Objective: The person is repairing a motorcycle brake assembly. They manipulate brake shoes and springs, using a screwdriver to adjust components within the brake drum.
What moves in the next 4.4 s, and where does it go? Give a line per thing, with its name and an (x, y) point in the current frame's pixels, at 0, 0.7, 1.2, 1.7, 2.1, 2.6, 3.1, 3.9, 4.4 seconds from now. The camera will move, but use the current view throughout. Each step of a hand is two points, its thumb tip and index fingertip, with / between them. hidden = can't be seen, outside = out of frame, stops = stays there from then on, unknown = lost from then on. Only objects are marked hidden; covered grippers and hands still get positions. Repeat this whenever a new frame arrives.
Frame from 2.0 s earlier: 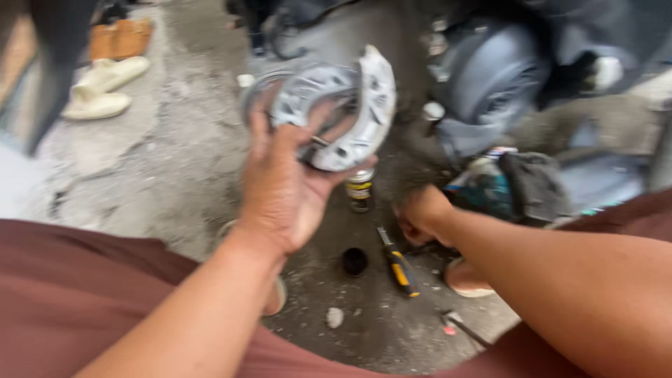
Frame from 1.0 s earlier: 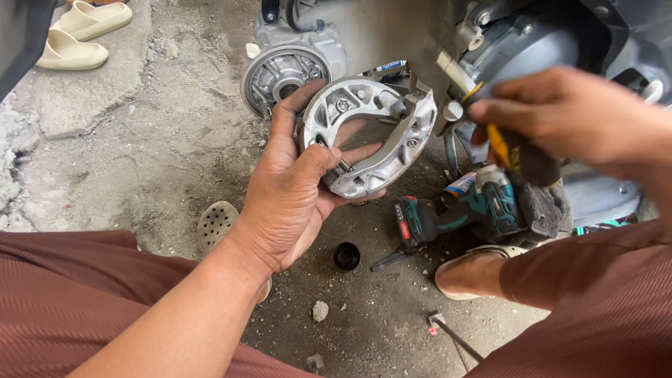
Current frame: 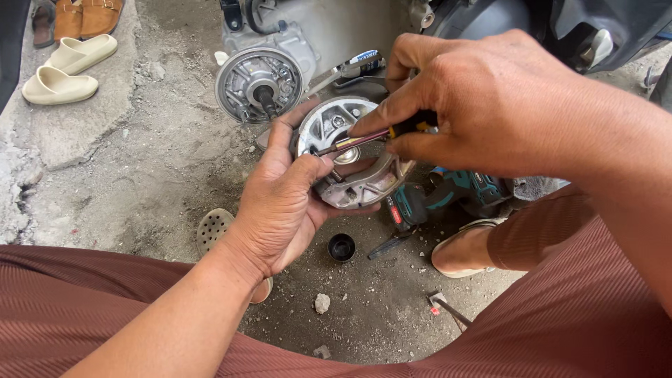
silver brake shoe pair with springs: (353, 152) (383, 173) (381, 179) (371, 172) (347, 150) (347, 150) (338, 137) (375, 179) (379, 180)
black and yellow screwdriver: (407, 126) (428, 131) (421, 137) (426, 136) (419, 154) (413, 155) (467, 195) (446, 287) (439, 285)
left hand: (330, 158)/(323, 98) (355, 172)/(355, 121) (352, 180)/(352, 131) (343, 175)/(342, 122) (330, 157)/(317, 106) (333, 156)/(318, 104) (320, 134)/(301, 94) (356, 186)/(347, 141) (363, 183)/(351, 141)
right hand: (404, 149)/(365, 126) (421, 155)/(381, 139) (419, 167)/(378, 150) (419, 158)/(385, 141) (390, 172)/(364, 144) (384, 172)/(349, 146) (391, 131)/(371, 147) (381, 170)/(371, 188) (388, 175)/(370, 189)

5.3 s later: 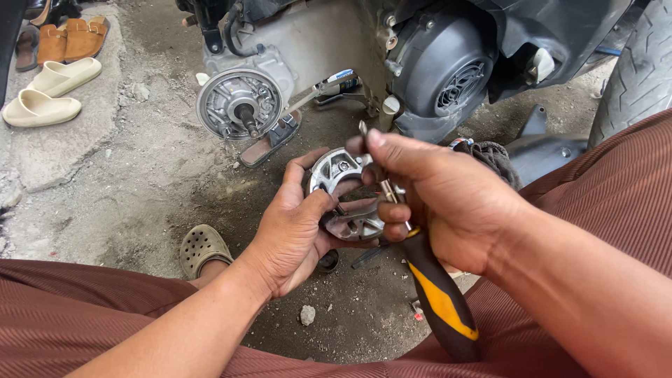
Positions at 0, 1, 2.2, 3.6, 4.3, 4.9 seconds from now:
black and yellow screwdriver: (425, 268) (387, 257) (415, 290) (430, 300) (432, 279) (468, 257)
left hand: (334, 192)/(331, 149) (332, 195)/(329, 151) (326, 182)/(322, 152) (323, 187)/(321, 148) (324, 188)/(320, 142) (340, 200)/(339, 147)
right hand: (374, 138)/(357, 156) (399, 141)/(381, 155) (373, 158)/(354, 184) (381, 179)/(370, 209) (359, 220)/(345, 199) (369, 206)/(345, 194)

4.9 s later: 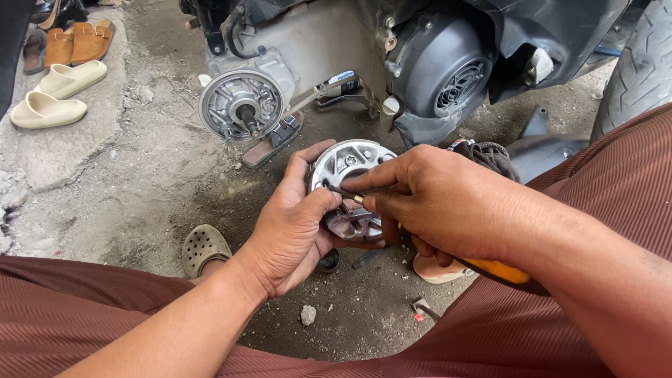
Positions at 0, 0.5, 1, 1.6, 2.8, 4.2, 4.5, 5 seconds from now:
silver brake shoe pair with springs: (355, 189) (357, 202) (355, 196) (349, 186) (356, 209) (357, 199) (358, 202) (351, 174)
black and yellow screwdriver: (462, 252) (468, 273) (473, 263) (447, 261) (455, 272) (460, 286) (352, 215) (504, 208)
left hand: (337, 197)/(337, 146) (340, 206)/(339, 155) (342, 203)/(337, 153) (331, 191)/(327, 140) (348, 215)/(341, 161) (352, 218)/(335, 160) (353, 221)/(336, 162) (331, 185)/(311, 133)
right hand: (365, 202)/(342, 192) (364, 213)/(340, 204) (369, 211)/(352, 205) (366, 195)/(343, 163) (353, 220)/(348, 222) (356, 214)/(349, 212) (363, 214)/(347, 206) (404, 128)/(411, 138)

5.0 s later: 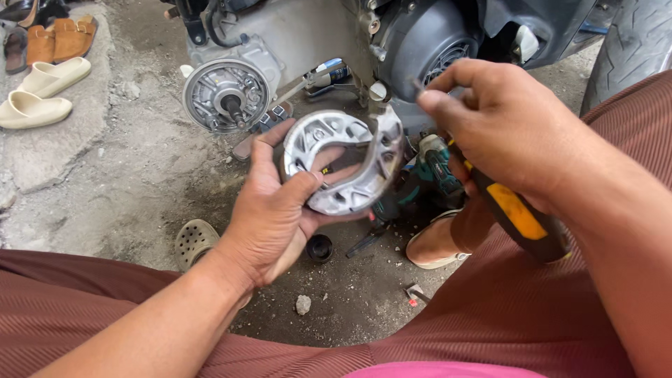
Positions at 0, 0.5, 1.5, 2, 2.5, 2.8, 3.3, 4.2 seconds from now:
silver brake shoe pair with springs: (342, 161) (336, 148) (350, 198) (355, 201) (312, 181) (309, 169) (317, 171) (326, 168)
black and yellow screwdriver: (494, 184) (401, 197) (430, 200) (431, 205) (402, 189) (394, 230) (357, 234) (357, 234)
left hand: (322, 172)/(300, 121) (313, 159)/(294, 104) (333, 168)/(344, 157) (340, 187)/(344, 163) (297, 171)/(299, 156) (293, 159)/(291, 147) (304, 158)/(304, 145) (294, 148)/(301, 133)
right hand: (393, 112)/(401, 123) (365, 120)/(366, 140) (367, 163)/(377, 177) (373, 161)/(387, 180) (373, 131)/(373, 155) (382, 210)/(386, 218) (364, 110)/(360, 139) (323, 142)/(322, 121)

